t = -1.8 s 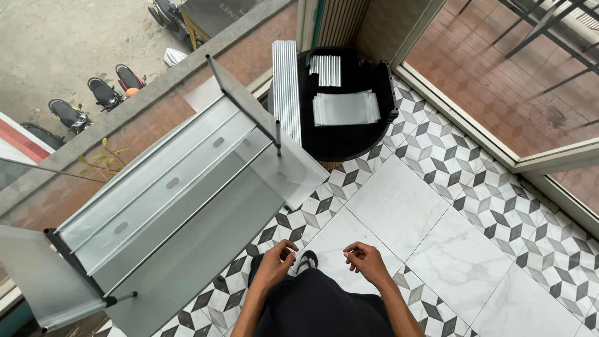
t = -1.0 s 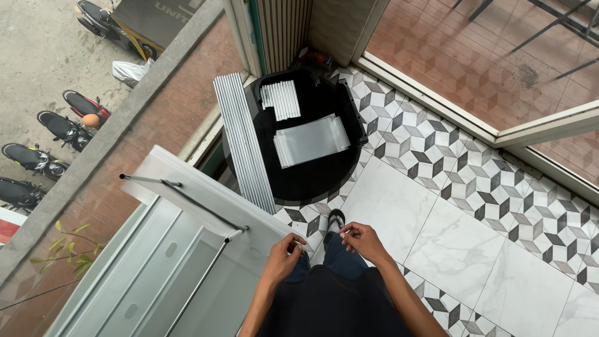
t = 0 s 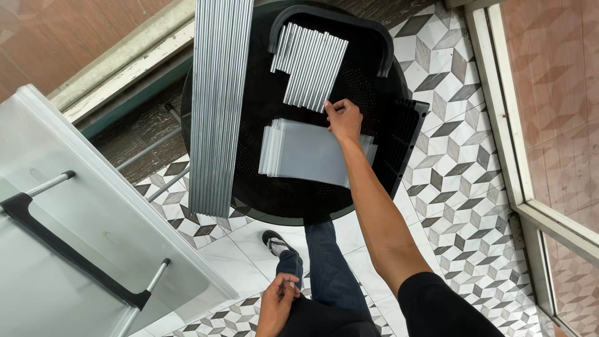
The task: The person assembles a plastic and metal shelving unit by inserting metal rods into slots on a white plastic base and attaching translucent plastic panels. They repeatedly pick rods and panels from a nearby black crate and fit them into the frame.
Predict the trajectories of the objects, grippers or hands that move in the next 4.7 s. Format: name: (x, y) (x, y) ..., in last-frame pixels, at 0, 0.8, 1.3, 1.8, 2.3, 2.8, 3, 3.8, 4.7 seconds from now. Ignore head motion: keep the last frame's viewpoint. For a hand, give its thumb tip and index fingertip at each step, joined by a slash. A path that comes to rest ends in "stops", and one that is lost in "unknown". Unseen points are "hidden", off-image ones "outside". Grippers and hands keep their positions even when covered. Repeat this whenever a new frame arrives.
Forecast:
short metal rod: (334, 81) (325, 197) outside outside outside outside outside outside outside
partly assembled shelving unit: (56, 271) (56, 271) (56, 271) (56, 271) (56, 271) (56, 271) (56, 271) outside outside
left hand: (292, 284)/(297, 281) (274, 317)/(281, 313) outside outside outside outside outside outside outside
right hand: (324, 103)/(331, 111) (301, 199)/(305, 192) outside outside outside outside outside outside outside

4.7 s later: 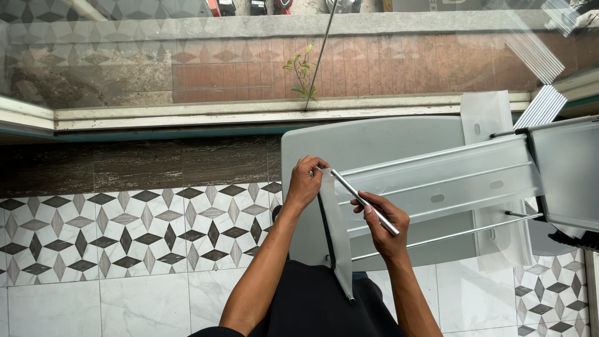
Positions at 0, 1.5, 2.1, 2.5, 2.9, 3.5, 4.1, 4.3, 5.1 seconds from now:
short metal rod: (365, 202) (361, 181) (367, 170) (356, 170) (350, 174) (356, 180) (360, 180) (358, 177) (353, 178)
left hand: (316, 169)/(327, 169) (322, 169)/(330, 175) (320, 170)/(331, 174) (321, 170)/(332, 172) (323, 166)/(332, 173) (319, 174)/(331, 170) (330, 183)/(332, 171) stops
right hand: (364, 205)/(360, 193) (365, 171)/(354, 175) (380, 151)/(362, 165) (358, 150)/(353, 169) (342, 164)/(349, 176) (352, 180)/(353, 180) (361, 166)/(355, 176) (361, 159)/(354, 173) (344, 170)/(352, 178)

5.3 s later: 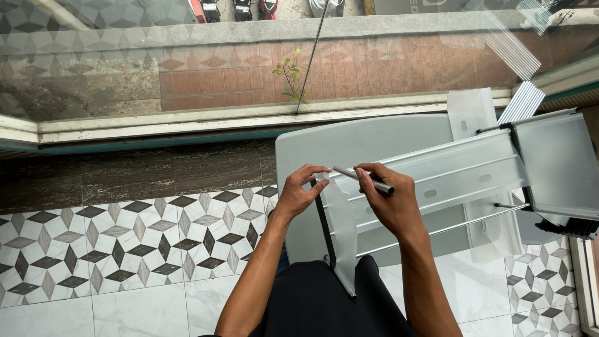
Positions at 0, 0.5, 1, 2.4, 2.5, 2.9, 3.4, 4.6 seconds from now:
short metal rod: (363, 180) (354, 185) (351, 191) (379, 204) (382, 200) (376, 214) (373, 223) (365, 233)
translucent plastic side panel: (343, 232) (342, 235) (345, 241) (350, 246) (351, 246) (347, 246) (344, 247) (340, 249)
left hand: (330, 183)/(330, 172) (343, 205)/(333, 171) (327, 201)/(333, 173) (315, 195)/(308, 188) (316, 196)/(309, 189) stops
right hand: (359, 172)/(358, 172) (339, 196)/(344, 190) (337, 206)/(345, 196) (375, 240)/(370, 208) (371, 224)/(372, 209) (355, 218)/(361, 211) (349, 222)/(359, 215) (339, 225)/(348, 221)

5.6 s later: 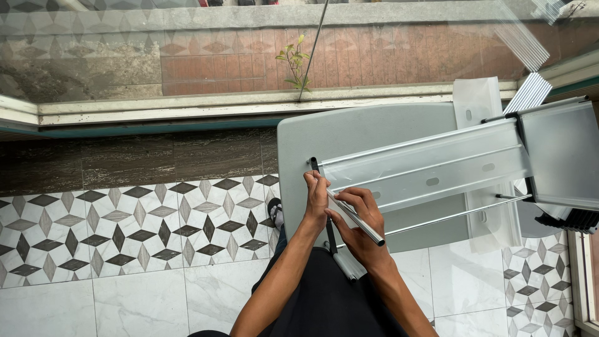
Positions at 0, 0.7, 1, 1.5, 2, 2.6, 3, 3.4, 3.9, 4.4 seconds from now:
short metal rod: (356, 218) (340, 171) (330, 169) (325, 166) (322, 161) (319, 158) (319, 155) (316, 153) stops
translucent plastic side panel: (344, 239) (352, 226) (346, 225) (338, 224) (333, 222) (337, 221) (338, 219) (335, 219) (330, 220) (330, 221)
left hand: (324, 178)/(323, 181) (315, 168)/(322, 156) (312, 164)/(314, 156) (304, 170)/(304, 163) (312, 166)/(309, 155) (312, 164)/(318, 154) (311, 162)/(317, 157) (304, 158)/(318, 153) (310, 150)/(322, 156) (307, 144)/(315, 161)
right hand: (327, 208)/(337, 196) (336, 171)/(333, 164) (339, 177)/(338, 167) (333, 170)/(333, 161) (331, 164)/(332, 157) (327, 161)/(327, 155) (329, 156)/(330, 150) (317, 155)/(319, 152) (308, 153)/(312, 152) (314, 152)/(312, 152)

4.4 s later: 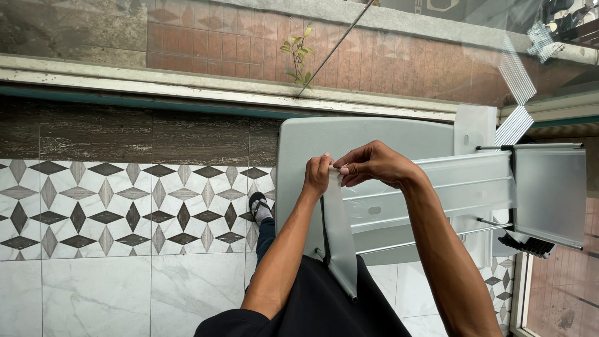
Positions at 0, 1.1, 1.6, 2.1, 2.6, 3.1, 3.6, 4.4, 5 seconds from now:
short metal rod: (334, 169) (332, 164) (336, 164) (340, 163) (344, 162) (352, 168) (342, 189) (342, 189) hidden
partly assembled shelving unit: (431, 201) (431, 201) (431, 201) (431, 201) (430, 195) (432, 196) (427, 192) (397, 190) (397, 190)
translucent plastic side panel: (340, 234) (337, 231) (338, 231) (342, 230) (350, 223) (355, 225) (348, 240) (348, 240) hidden
left hand: (326, 153)/(330, 171) (322, 150)/(326, 171) (317, 148)/(322, 171) (322, 147)/(324, 170) (324, 145)/(323, 166) (326, 144)/(328, 167) (299, 168)/(304, 160) (317, 300)/(324, 296) (421, 272)/(422, 274)
right hand: (344, 168)/(338, 166) (335, 145)/(327, 145) (320, 124)/(326, 143) (323, 127)/(326, 145) (382, 298)/(376, 269) (347, 275)/(354, 280) (343, 299)/(352, 278) outside outside

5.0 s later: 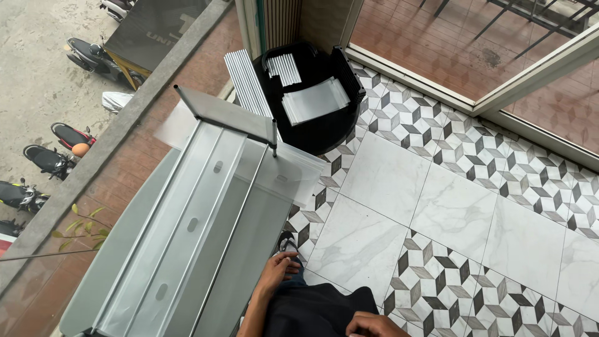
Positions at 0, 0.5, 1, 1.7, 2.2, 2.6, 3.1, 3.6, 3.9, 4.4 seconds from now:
black plastic bracket: hidden hidden hidden hidden hidden hidden (358, 80) (366, 73) (371, 85) (367, 119)
left hand: (286, 261)/(295, 256) (303, 224)/(312, 222) (328, 195)/(334, 194) (337, 171)/(341, 167) (323, 164)/(320, 159) (346, 160)/(344, 157) (365, 154)/(364, 152) (367, 146)/(366, 144) (367, 150)/(365, 147) (373, 183)/(371, 178)
right hand: (353, 336)/outside (378, 289)/(376, 299) unknown

